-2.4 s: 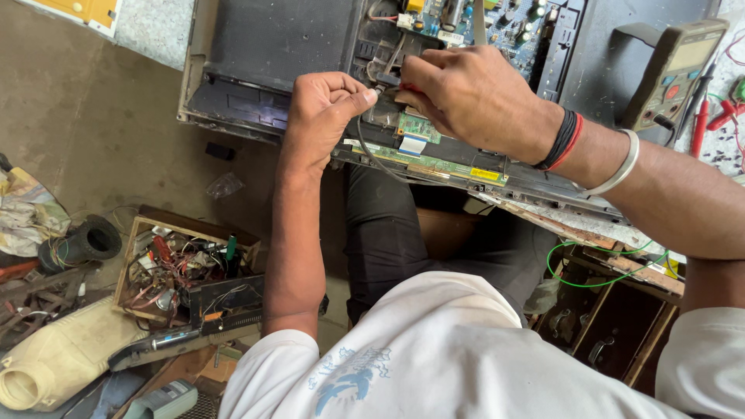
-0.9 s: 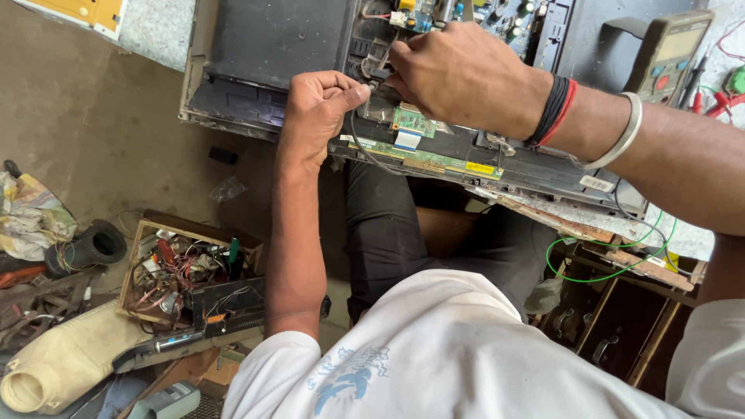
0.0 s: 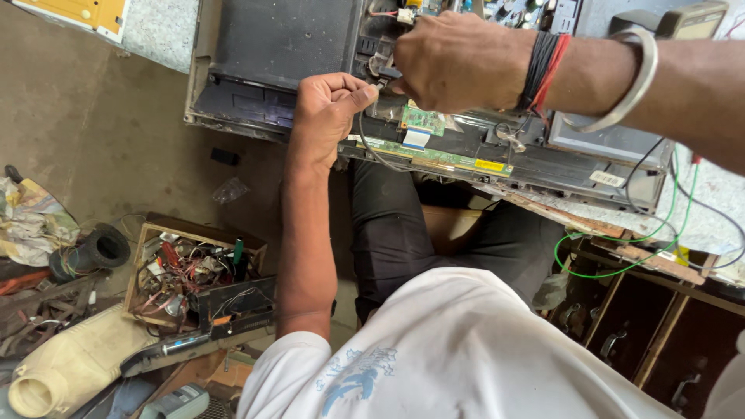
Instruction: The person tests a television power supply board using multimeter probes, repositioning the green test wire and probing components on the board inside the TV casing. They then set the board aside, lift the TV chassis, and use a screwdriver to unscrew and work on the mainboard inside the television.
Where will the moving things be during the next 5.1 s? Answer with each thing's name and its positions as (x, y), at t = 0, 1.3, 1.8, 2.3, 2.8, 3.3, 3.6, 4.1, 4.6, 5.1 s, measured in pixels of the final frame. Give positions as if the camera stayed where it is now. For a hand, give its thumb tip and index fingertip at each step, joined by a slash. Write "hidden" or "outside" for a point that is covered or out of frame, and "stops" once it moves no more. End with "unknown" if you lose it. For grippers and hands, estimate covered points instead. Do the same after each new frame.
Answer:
red-handled screwdriver: hidden (411, 71) (413, 67) (410, 67) (410, 67) (412, 67) (417, 67) (430, 59) (416, 67) (422, 66)
black power cord: (370, 149) (371, 150) (373, 150) (372, 150) (378, 151) (383, 148) (384, 150) (389, 148) stops
left hand: (374, 90)/(370, 97) (373, 88)/(371, 94) (373, 86)/(369, 93) (371, 84)/(370, 92) (371, 92)/(369, 78) stops
right hand: (396, 85)/(434, 79) (407, 89)/(418, 57) (403, 80)/(414, 54) (404, 79)/(410, 62) (414, 74)/(412, 57) (407, 79)/(415, 57) (412, 77)/(417, 60) (412, 78)/(427, 61) (409, 84)/(422, 56) (422, 77)/(422, 63)

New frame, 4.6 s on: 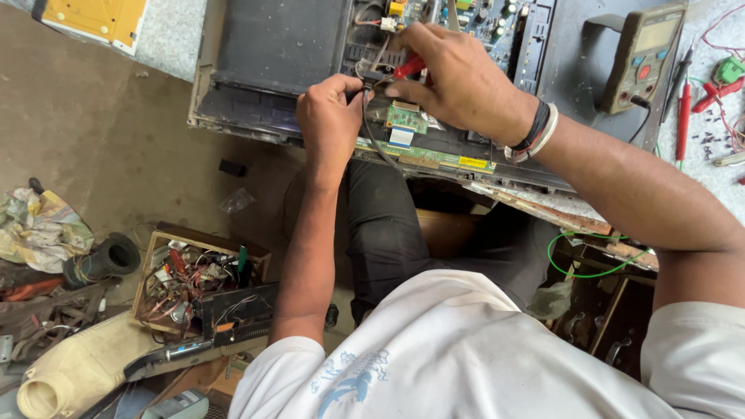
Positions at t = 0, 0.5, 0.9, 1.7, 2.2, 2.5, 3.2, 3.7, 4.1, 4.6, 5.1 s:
red-handled screwdriver: (400, 72) (406, 71) (413, 78) (415, 89) (423, 97) (515, 126) (742, 220) outside (623, 179) (506, 118) (507, 129)
long black plastic strip: hidden hidden hidden (414, 92) (414, 92) (414, 92) (414, 92) (414, 92) (414, 92) (423, 101) (428, 101)
left hand: (369, 90)/(358, 86) (370, 91)/(360, 88) (371, 90)/(361, 88) (368, 89)/(362, 89) (331, 78)/(330, 81) (322, 68)/(330, 76) unknown
right hand: (394, 87)/(405, 61) (406, 82)/(406, 69) (411, 89)/(406, 73) (411, 98)/(414, 82) (424, 104)/(426, 87) (506, 130)/(514, 125) outside/(743, 218) outside (594, 167)/(598, 158) (496, 122)/(501, 104) (506, 129)/(505, 109)

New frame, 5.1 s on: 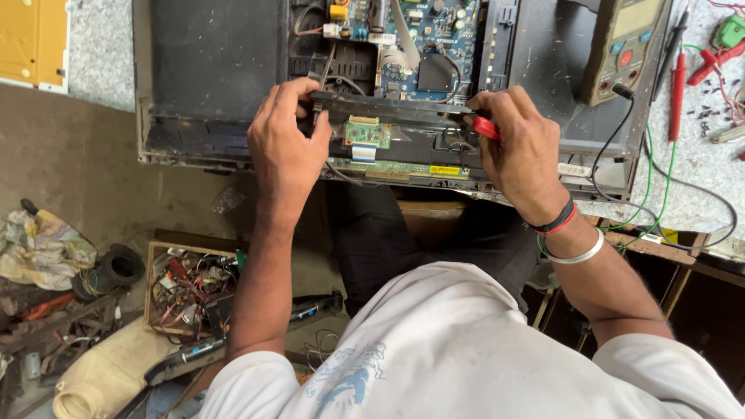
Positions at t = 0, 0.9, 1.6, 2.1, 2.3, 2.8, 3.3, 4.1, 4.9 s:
red-handled screwdriver: (481, 125) (500, 127) (479, 129) (482, 134) (474, 112) (476, 118) (473, 120) (474, 126) (466, 167)
long black plastic strip: (391, 106) (394, 104) (389, 103) (390, 104) (422, 107) (429, 108) (431, 110) (405, 115) (375, 120)
left hand: (326, 115)/(312, 82) (316, 113)/(308, 83) (316, 113)/(308, 83) (347, 119)/(334, 81) (411, 122)/(411, 93) (421, 116)/(420, 102) (419, 121)/(424, 98) (396, 124)/(390, 102) (305, 115)/(279, 78)
right hand: (480, 124)/(476, 105) (477, 120)/(487, 103) (471, 131)/(473, 96) (470, 135)/(478, 101) (478, 123)/(479, 101) (476, 122)/(476, 103) (472, 124)/(477, 106) (457, 135)/(474, 118) (431, 165)/(440, 148)

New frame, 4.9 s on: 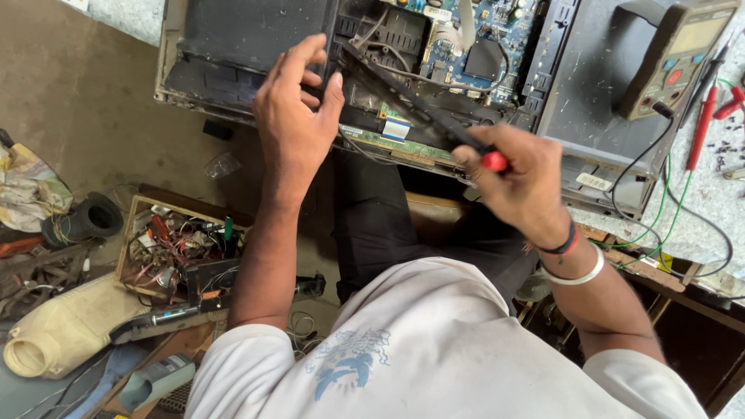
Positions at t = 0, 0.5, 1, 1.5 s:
red-handled screwdriver: (492, 162) (443, 187) (631, 111) (573, 88)
long black plastic strip: (410, 99) (338, 80) (254, 45) (356, 88)
black power cord: (359, 149) (317, 123) (289, 112) (301, 106)
left hand: (337, 81)/(319, 37) (291, 14)/outside outside (489, 142)/(494, 108)
right hand: (457, 155)/(469, 139) (418, 187)/(423, 159) (635, 101)/(652, 63) (560, 90)/(614, 44)

